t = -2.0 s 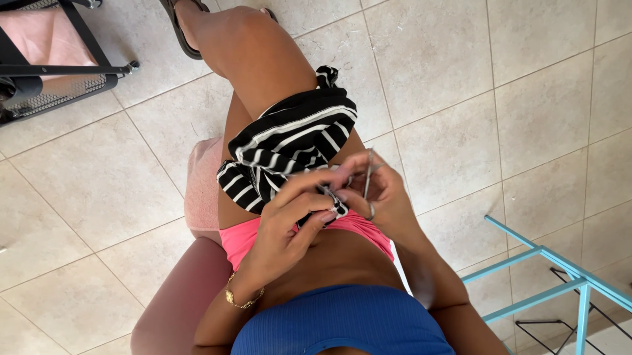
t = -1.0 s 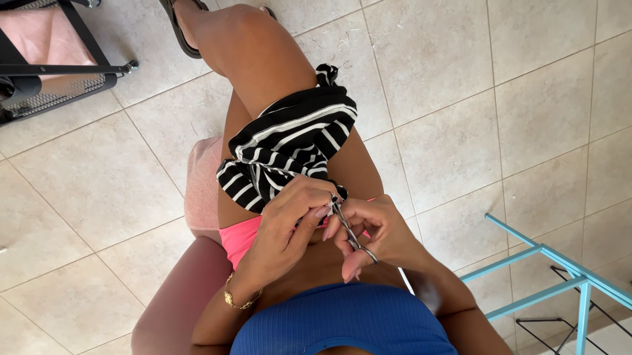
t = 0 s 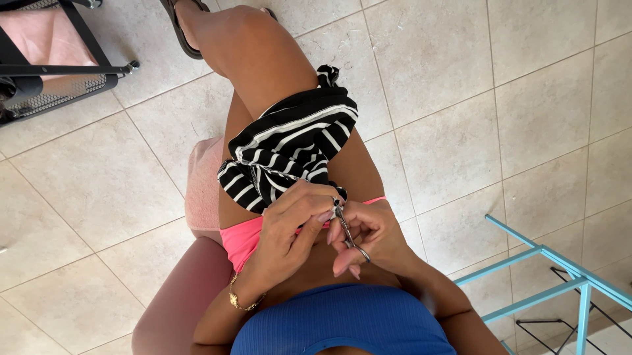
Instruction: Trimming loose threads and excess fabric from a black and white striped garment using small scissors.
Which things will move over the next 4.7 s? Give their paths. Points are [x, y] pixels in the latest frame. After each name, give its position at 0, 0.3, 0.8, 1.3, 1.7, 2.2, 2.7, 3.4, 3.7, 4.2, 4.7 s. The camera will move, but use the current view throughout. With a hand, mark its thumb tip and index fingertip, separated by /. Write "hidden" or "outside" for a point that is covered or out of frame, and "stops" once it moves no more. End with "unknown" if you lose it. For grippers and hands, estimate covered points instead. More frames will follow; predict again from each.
right hand: [330, 273]/[333, 242] [330, 279]/[333, 248] [336, 281]/[331, 248] [332, 280]/[329, 247] [333, 277]/[331, 247] [335, 274]/[336, 246] [347, 287]/[336, 254] [342, 290]/[336, 257] [338, 284]/[334, 251] [328, 268]/[336, 247] [337, 281]/[335, 251]

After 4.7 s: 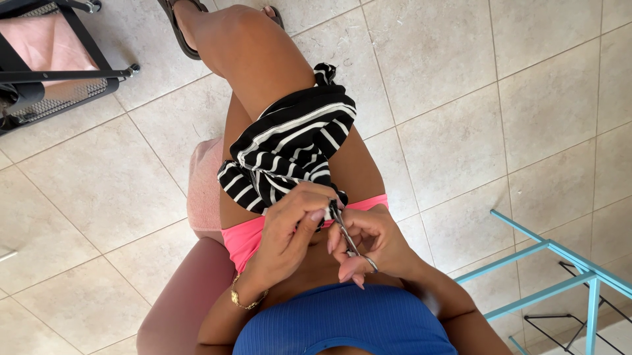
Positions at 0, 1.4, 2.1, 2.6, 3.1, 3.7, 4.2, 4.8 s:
black and white striped garment: [290, 149] hidden hidden [263, 217] [272, 187] [263, 185] [253, 192] [256, 192]
small metal scissors: [349, 238] hidden hidden [391, 228] [397, 194] [388, 161] [409, 134] [411, 137]
right hand: [334, 281]/[332, 251] [358, 207]/[353, 200] [220, 106]/[265, 126] [344, 236]/[348, 228] [356, 197]/[358, 195] [356, 171]/[363, 160] [384, 143]/[393, 111] [392, 158]/[400, 113]

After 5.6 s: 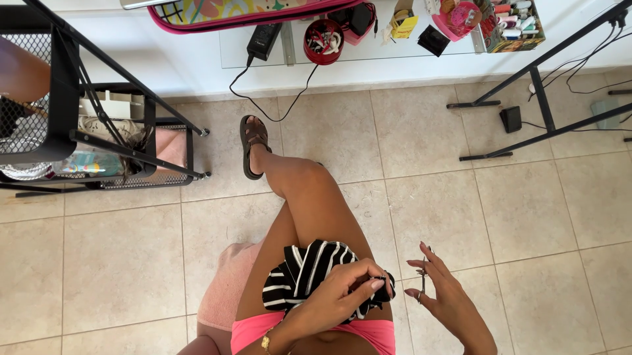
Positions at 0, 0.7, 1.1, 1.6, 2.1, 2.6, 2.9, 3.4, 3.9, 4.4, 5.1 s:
black and white striped garment: [313, 272] [301, 274] [292, 294] [305, 262] [310, 257] [311, 258] [311, 261] [310, 263] [309, 263] [308, 265] [296, 274]
small metal scissors: [423, 277] [412, 273] [397, 274] [359, 319] [359, 310] [360, 310] [361, 313] [360, 315] [359, 315] [363, 315] [366, 307]
left hand: [382, 280]/[389, 291] [361, 279]/[366, 294] [347, 336]/[353, 351] [341, 267]/[353, 279] [340, 271]/[352, 280] [342, 275]/[351, 282] [343, 278]/[351, 286] [344, 283]/[351, 287] [342, 281]/[351, 285] [340, 284]/[350, 294] [344, 270]/[351, 280]
right hand: [408, 293]/[408, 268] [398, 285]/[402, 249] [382, 288]/[381, 267] outside/[349, 329] [341, 350]/[341, 315] [345, 346]/[344, 317] [346, 349]/[345, 320] [336, 338]/[345, 321] [338, 343]/[345, 322] [342, 339]/[347, 322] [347, 330]/[350, 314]

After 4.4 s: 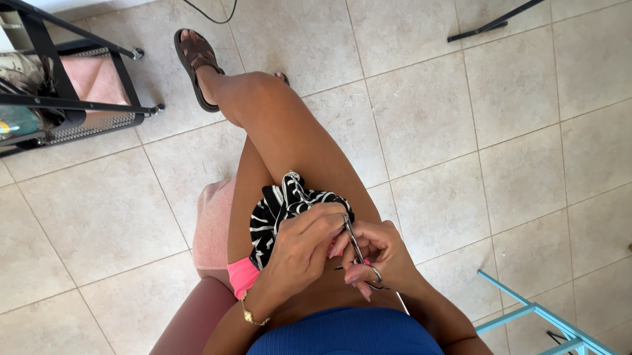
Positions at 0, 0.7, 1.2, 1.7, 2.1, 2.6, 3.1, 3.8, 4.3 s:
black and white striped garment: [287, 209] [273, 225] [278, 216] [280, 212] [279, 213] [279, 213] [280, 213] [280, 214] [277, 220]
small metal scissors: [357, 248] [359, 238] [352, 248] [354, 249] [355, 246] [354, 247] [355, 246] [357, 247] [369, 239]
left hand: [326, 223]/[340, 232] [329, 212]/[339, 218] [322, 211]/[337, 216] [325, 217]/[339, 218] [327, 220]/[339, 220] [329, 222]/[339, 222] [330, 222]/[340, 227] stops
right hand: [337, 277]/[340, 256] [341, 266]/[342, 247] [333, 281]/[331, 255] [335, 280]/[331, 255] [335, 276]/[338, 254] [330, 272]/[337, 254] [339, 281]/[339, 256] [341, 284]/[339, 256] [346, 257]/[358, 246]

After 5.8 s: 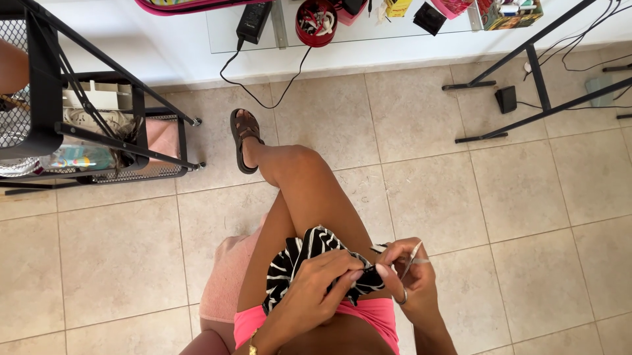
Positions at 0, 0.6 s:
small metal scissors: [408, 267] [393, 260]
right hand: [377, 265]/[388, 261] [365, 268]/[368, 256]

